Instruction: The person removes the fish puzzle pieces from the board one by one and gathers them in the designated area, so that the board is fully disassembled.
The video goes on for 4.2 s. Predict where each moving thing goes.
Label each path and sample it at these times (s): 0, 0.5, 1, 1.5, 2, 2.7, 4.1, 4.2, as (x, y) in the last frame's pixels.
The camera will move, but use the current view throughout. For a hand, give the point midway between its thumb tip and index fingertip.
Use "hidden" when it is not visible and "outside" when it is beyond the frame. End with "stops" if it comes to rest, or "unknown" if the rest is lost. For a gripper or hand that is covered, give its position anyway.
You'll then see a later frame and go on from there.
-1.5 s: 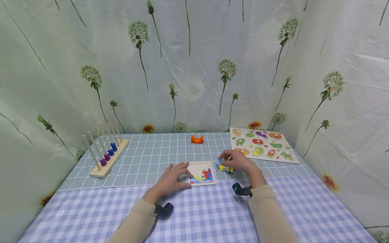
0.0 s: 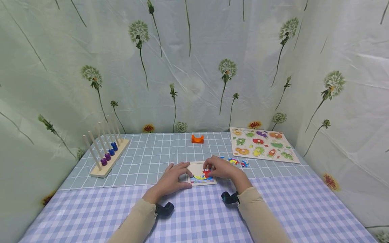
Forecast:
mostly red puzzle piece: (207, 173) (207, 173) (207, 173) (216, 163) (232, 161) (241, 169) (242, 174) (242, 174)
right hand: (204, 174) (204, 173) (205, 170) (214, 163) (232, 159) (240, 167) (232, 164) (231, 164)

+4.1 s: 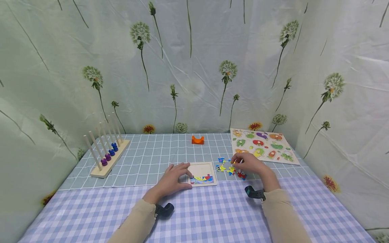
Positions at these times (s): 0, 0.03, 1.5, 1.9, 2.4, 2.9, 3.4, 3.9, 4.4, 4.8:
light blue and pink corner puzzle piece: (194, 180) (194, 180) (194, 180) (194, 180) (194, 179) (196, 179) (208, 170) (219, 176) (219, 177) (220, 179)
right hand: (232, 165) (231, 165) (193, 179) (193, 179) (193, 178) (195, 177) (207, 168) (218, 173) (218, 176) (215, 175)

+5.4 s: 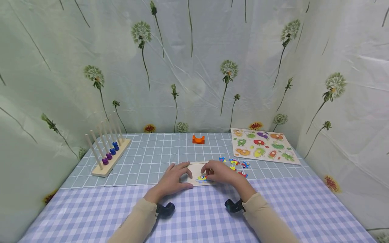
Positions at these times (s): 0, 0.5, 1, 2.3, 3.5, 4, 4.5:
yellow and blue edge puzzle piece: (202, 179) (202, 179) (201, 178) (202, 178) (228, 177) (231, 180) (233, 181)
right hand: (202, 178) (199, 181) (199, 180) (201, 177) (227, 175) (230, 180) (227, 176)

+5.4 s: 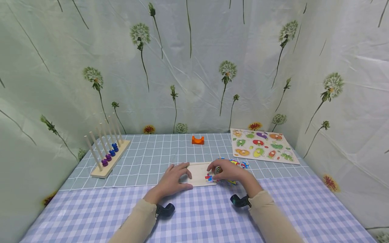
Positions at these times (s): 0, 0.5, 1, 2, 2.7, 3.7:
red and blue corner puzzle piece: (209, 178) (208, 178) (209, 177) (211, 175) (226, 174) (242, 182)
right hand: (209, 177) (206, 180) (206, 181) (209, 177) (224, 172) (238, 180)

